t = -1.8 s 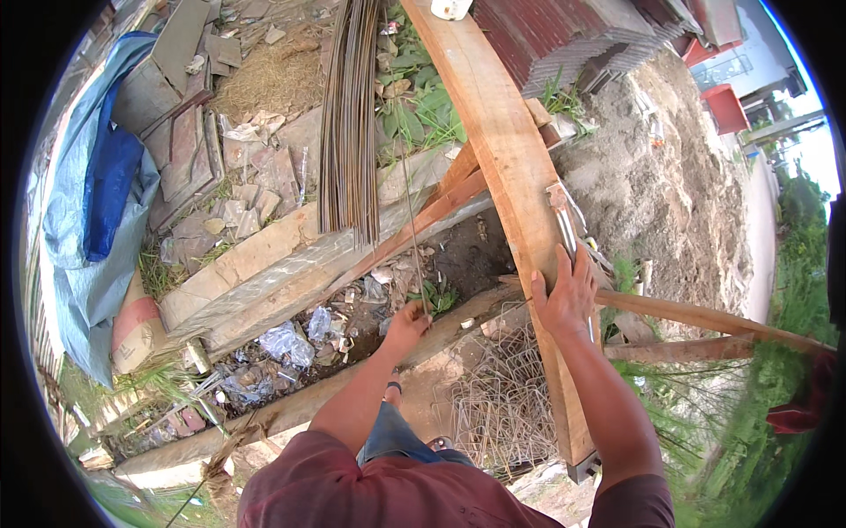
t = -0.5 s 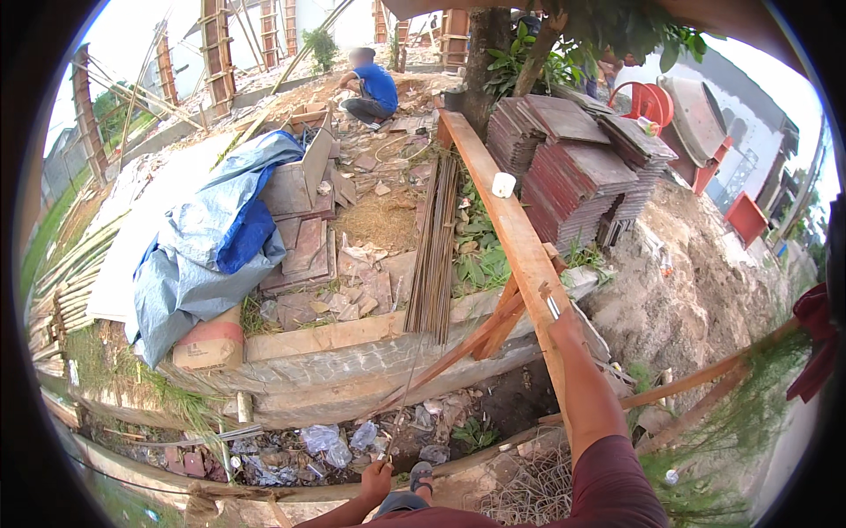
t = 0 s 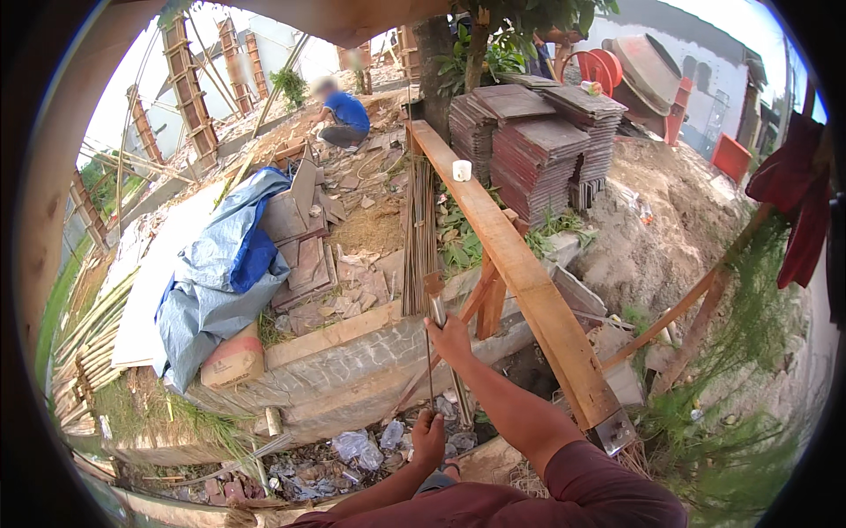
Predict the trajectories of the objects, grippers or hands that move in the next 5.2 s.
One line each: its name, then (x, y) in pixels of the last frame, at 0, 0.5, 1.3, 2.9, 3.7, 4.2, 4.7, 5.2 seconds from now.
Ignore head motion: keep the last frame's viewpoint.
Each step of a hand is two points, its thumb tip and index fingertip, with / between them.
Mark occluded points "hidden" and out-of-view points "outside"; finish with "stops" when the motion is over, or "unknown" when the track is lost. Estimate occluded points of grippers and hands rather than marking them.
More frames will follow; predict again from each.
thin steel rebar rod: (428, 343) (558, 320) hidden (585, 408) (596, 439) (604, 445) stops
rebar bending tool with chrome handle: (447, 337) (581, 396) (641, 506) outside (679, 500) (660, 465) (664, 437) (663, 433)
left hand: (439, 416)/(440, 420) (574, 493)/(573, 472) (545, 431)/(540, 411) (580, 363)/(566, 344) (578, 356)/(564, 336) stops
right hand: (428, 320)/(438, 324) (570, 391)/(577, 383) (637, 508)/(643, 502) outside (669, 508)/(679, 508) (660, 467)/(666, 462) (658, 433)/(666, 434) (657, 429)/(667, 430)

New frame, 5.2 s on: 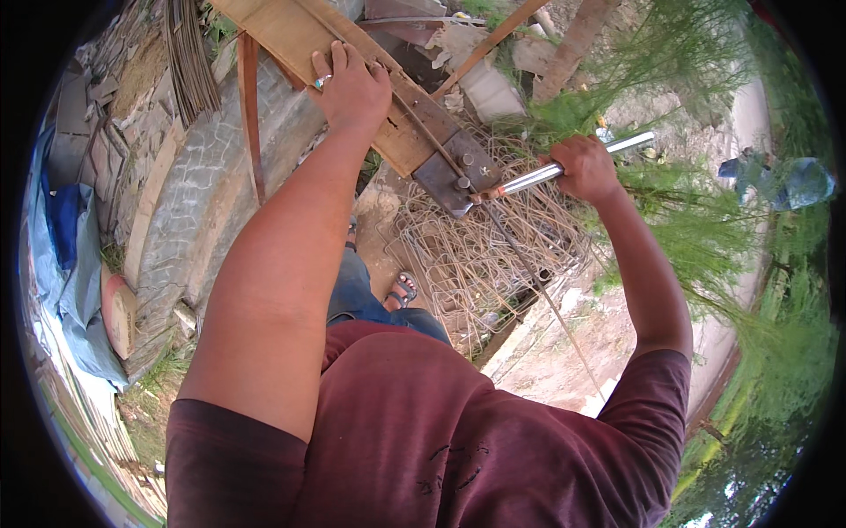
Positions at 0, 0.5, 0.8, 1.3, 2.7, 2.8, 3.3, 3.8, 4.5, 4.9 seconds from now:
thin steel rebar rod: (467, 182) (466, 183) (465, 184) (478, 194) (475, 245) (466, 249) (469, 357) (387, 334) (389, 210) (374, 176)
rebar bending tool with chrome handle: (558, 168) (554, 170) (556, 180) (562, 171) (551, 184) (550, 193) (555, 216) (559, 243) (499, 263) (445, 278)
left hand: (374, 66)/(345, 44) (375, 65)/(345, 41) (379, 62)/(344, 41) (484, 242)/(475, 253) (480, 214)/(476, 230) (473, 216)/(468, 233) (477, 452)/(475, 459) (331, 419)/(328, 428) (235, 368)/(232, 370) (193, 335)/(191, 339)
right hand: (548, 161)/(565, 163) (544, 165)/(557, 166) (550, 177)/(551, 175) (552, 173)/(553, 171) (590, 209)/(595, 205) (584, 220)/(591, 216) (604, 214)/(609, 214) (561, 273)/(586, 274) (516, 317)/(520, 323) (438, 345)/(428, 360)

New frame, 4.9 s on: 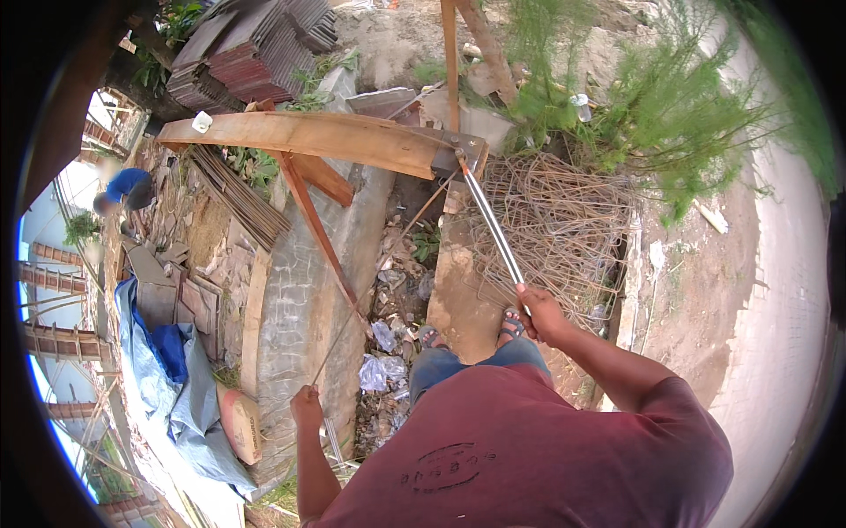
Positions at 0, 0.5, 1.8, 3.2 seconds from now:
thin steel rebar rod: (423, 211) (439, 201) (361, 153) (434, 149)
rebar bending tool with chrome handle: (494, 231) (506, 220) (475, 74) (530, 152)
left hand: (315, 387)/(314, 394) (372, 308)/(373, 315) (362, 356)/(376, 370) (331, 259)/(330, 275)
right hand: (519, 288)/(522, 311) (537, 272)/(543, 290) (522, 142)/(538, 146) (542, 211)/(557, 219)

